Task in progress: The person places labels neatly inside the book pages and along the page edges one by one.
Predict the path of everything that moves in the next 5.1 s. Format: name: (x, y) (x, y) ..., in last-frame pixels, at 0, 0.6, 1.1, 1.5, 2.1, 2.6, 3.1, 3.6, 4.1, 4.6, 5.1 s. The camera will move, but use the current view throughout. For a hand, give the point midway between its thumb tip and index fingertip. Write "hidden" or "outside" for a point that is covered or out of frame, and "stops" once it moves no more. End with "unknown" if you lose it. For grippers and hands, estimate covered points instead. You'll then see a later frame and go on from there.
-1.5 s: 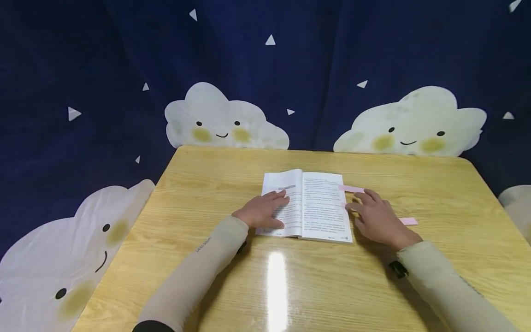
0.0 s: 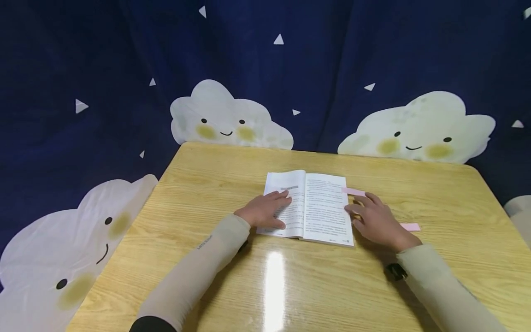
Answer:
right hand: (352, 213) (351, 212) (355, 214) (361, 214) (409, 219) (413, 221) (412, 222) (407, 227) stops

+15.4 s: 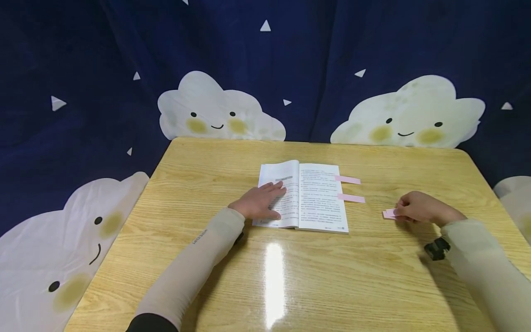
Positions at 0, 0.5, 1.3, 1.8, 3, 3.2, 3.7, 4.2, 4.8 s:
pink sticky label: (391, 213) (392, 213) (381, 214) (369, 215) (350, 217) (349, 218) stops
right hand: (398, 215) (397, 215) (385, 216) (373, 218) (356, 219) (355, 221) stops

